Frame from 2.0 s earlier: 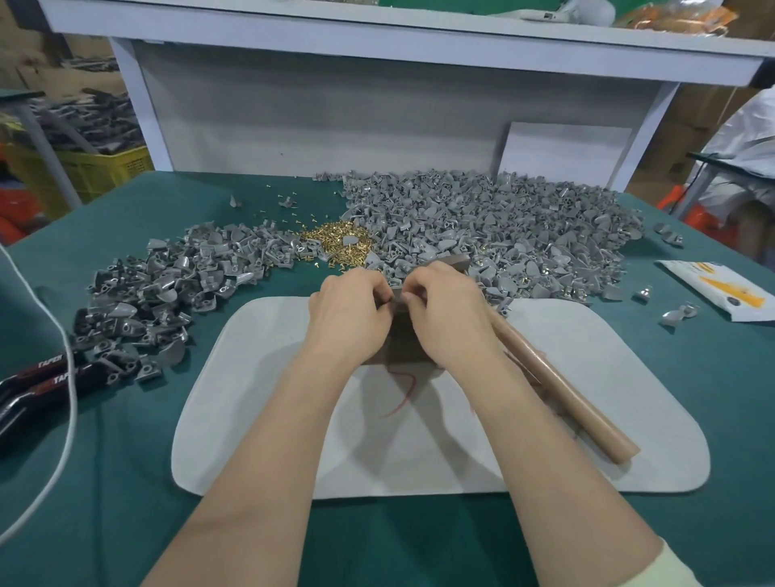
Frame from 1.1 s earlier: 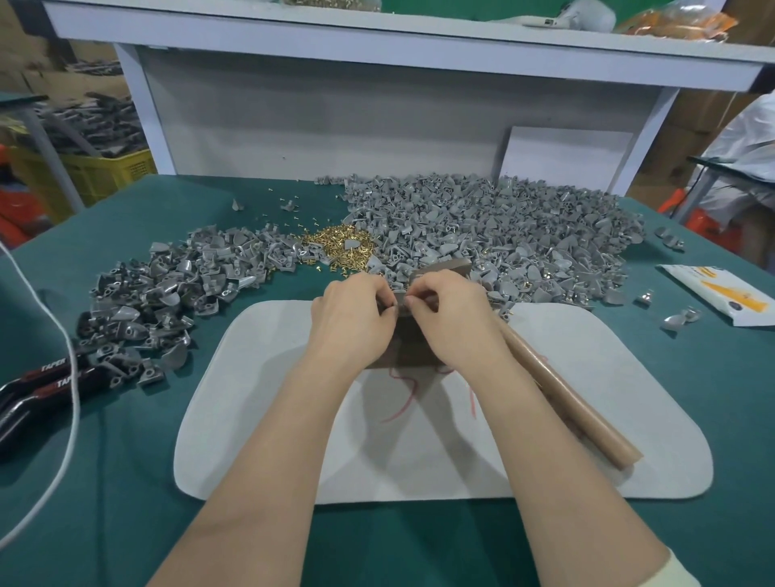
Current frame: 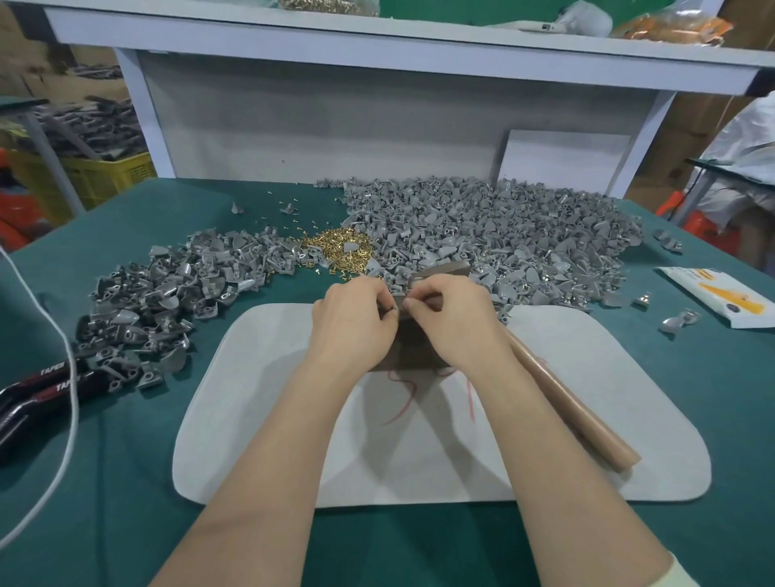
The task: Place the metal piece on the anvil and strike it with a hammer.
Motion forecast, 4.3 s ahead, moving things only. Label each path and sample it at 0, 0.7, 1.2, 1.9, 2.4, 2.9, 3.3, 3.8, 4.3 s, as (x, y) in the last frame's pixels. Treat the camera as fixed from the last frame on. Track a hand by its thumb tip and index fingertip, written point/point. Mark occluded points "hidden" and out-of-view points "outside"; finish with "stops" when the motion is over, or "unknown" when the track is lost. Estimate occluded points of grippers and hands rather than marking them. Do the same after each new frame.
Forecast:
wooden-handled hammer: (528, 361) (528, 361) (528, 361) (528, 361) (474, 313) (501, 292) (507, 295) (496, 302) (478, 307)
small gray metal piece: (403, 310) (399, 308) (405, 309) (401, 309) (403, 308) (382, 302) (381, 302) (389, 310) (387, 303)
left hand: (393, 306)/(396, 311) (390, 307)/(395, 313) (393, 306)/(396, 310) (392, 308)/(394, 310) (389, 304)/(391, 312) (372, 300)/(372, 306) (372, 302)/(376, 306) (375, 302)/(381, 311) (277, 269)/(295, 264)
right hand: (407, 299)/(402, 299) (407, 296)/(403, 298) (412, 293)/(406, 301) (408, 296)/(402, 301) (468, 321)/(484, 334) (461, 281)/(449, 240) (469, 285)/(451, 247) (457, 303)/(473, 282) (473, 309)/(481, 309)

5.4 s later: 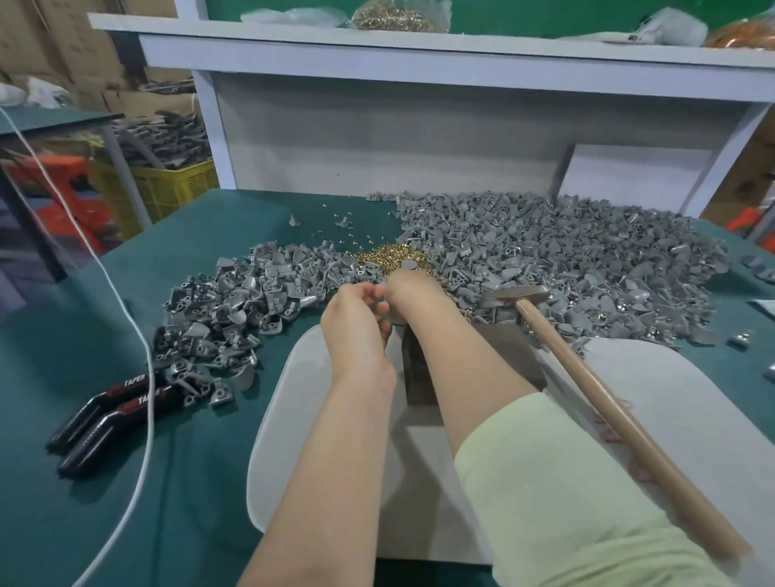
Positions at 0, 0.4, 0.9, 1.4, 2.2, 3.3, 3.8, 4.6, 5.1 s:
small gray metal piece: (452, 328) (452, 328) (465, 328) (468, 327) (474, 318) (465, 335) stops
left hand: (366, 293)/(375, 286) (413, 293)/(423, 287) (456, 328)/(468, 326) (466, 337)/(473, 320) (474, 317)/(478, 321) (459, 336)/(462, 332) (462, 335)/(466, 337) stops
right hand: (391, 304)/(395, 304) (457, 279)/(444, 279) (473, 316)/(470, 327) (494, 326)/(475, 329) (480, 313)/(479, 303) (470, 327)/(467, 330) (469, 326)/(471, 330) (471, 324)/(468, 329) (476, 324)/(472, 329)

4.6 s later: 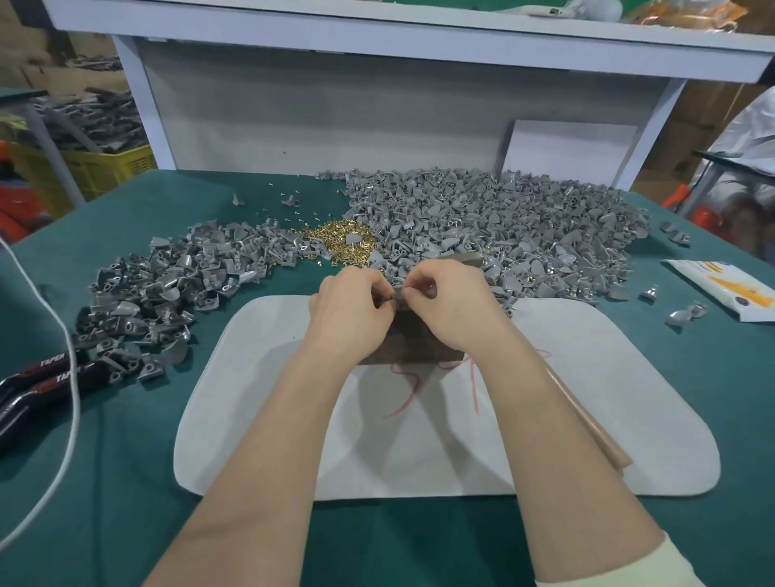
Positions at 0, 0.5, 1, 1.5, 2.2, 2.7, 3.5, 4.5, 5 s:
wooden-handled hammer: (547, 367) (547, 367) (547, 367) (547, 367) (528, 331) (489, 281) (476, 281) (450, 278) (443, 281)
left hand: (393, 297)/(397, 299) (394, 298)/(397, 301) (397, 298)/(397, 302) (396, 296)/(395, 303) (384, 294)/(388, 302) (382, 292)/(380, 295) (377, 292)/(377, 295) (401, 296)/(402, 298) (404, 294)/(399, 300)
right hand: (403, 287)/(399, 292) (408, 287)/(404, 293) (409, 286)/(402, 290) (406, 286)/(400, 290) (487, 299)/(480, 286) (456, 258)/(437, 223) (446, 253)/(420, 227) (409, 290)/(410, 288) (410, 290)/(408, 288)

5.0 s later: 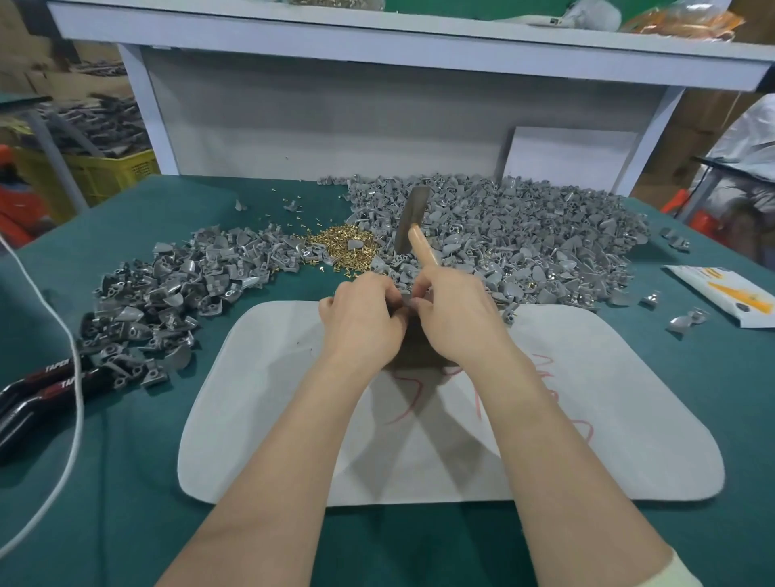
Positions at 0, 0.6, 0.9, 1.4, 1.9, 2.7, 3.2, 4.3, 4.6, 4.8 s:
right hand: (412, 296)/(411, 294) (415, 288)/(410, 292) (422, 292)/(414, 294) (416, 290)/(415, 292) (419, 288)/(416, 289) (415, 289)/(413, 292) (416, 288)/(415, 292) (420, 289)/(414, 294) (428, 282)/(412, 291) (422, 288)/(413, 292)

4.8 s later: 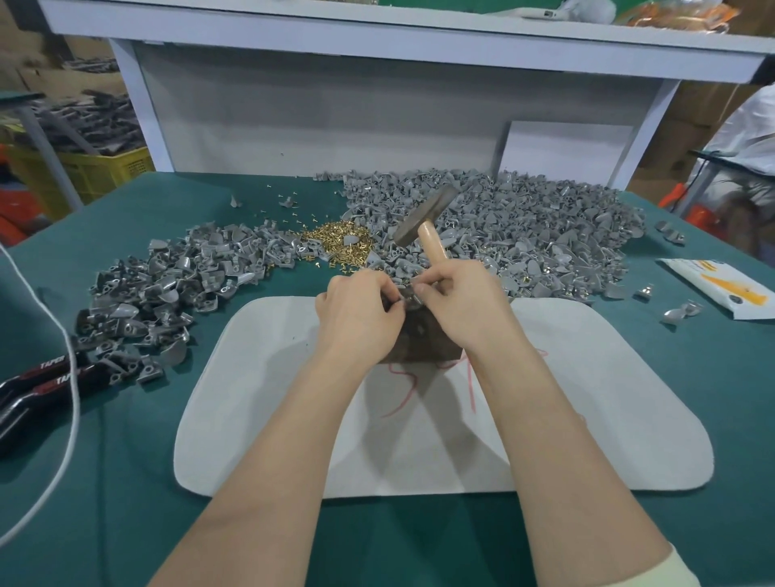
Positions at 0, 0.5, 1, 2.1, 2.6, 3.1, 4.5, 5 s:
wooden-handled hammer: (453, 283) (448, 283) (477, 300) (484, 318) (490, 313) (481, 281) (506, 344) (506, 344)
small gray metal piece: (411, 298) (405, 299) (383, 294) (381, 295) (382, 295) (379, 294) hidden hidden
left hand: (399, 295)/(402, 300) (400, 295)/(401, 297) (371, 288)/(370, 291) (372, 291)/(369, 291) (371, 289)/(369, 293) (368, 289)/(367, 304) (331, 230)/(328, 208) (251, 191)/(241, 162)
right hand: (416, 283)/(408, 286) (409, 286)/(407, 288) (437, 280)/(416, 240) (432, 281)/(404, 245) (440, 276)/(414, 241) (459, 254)/(448, 221) (367, 229)/(373, 204) unknown

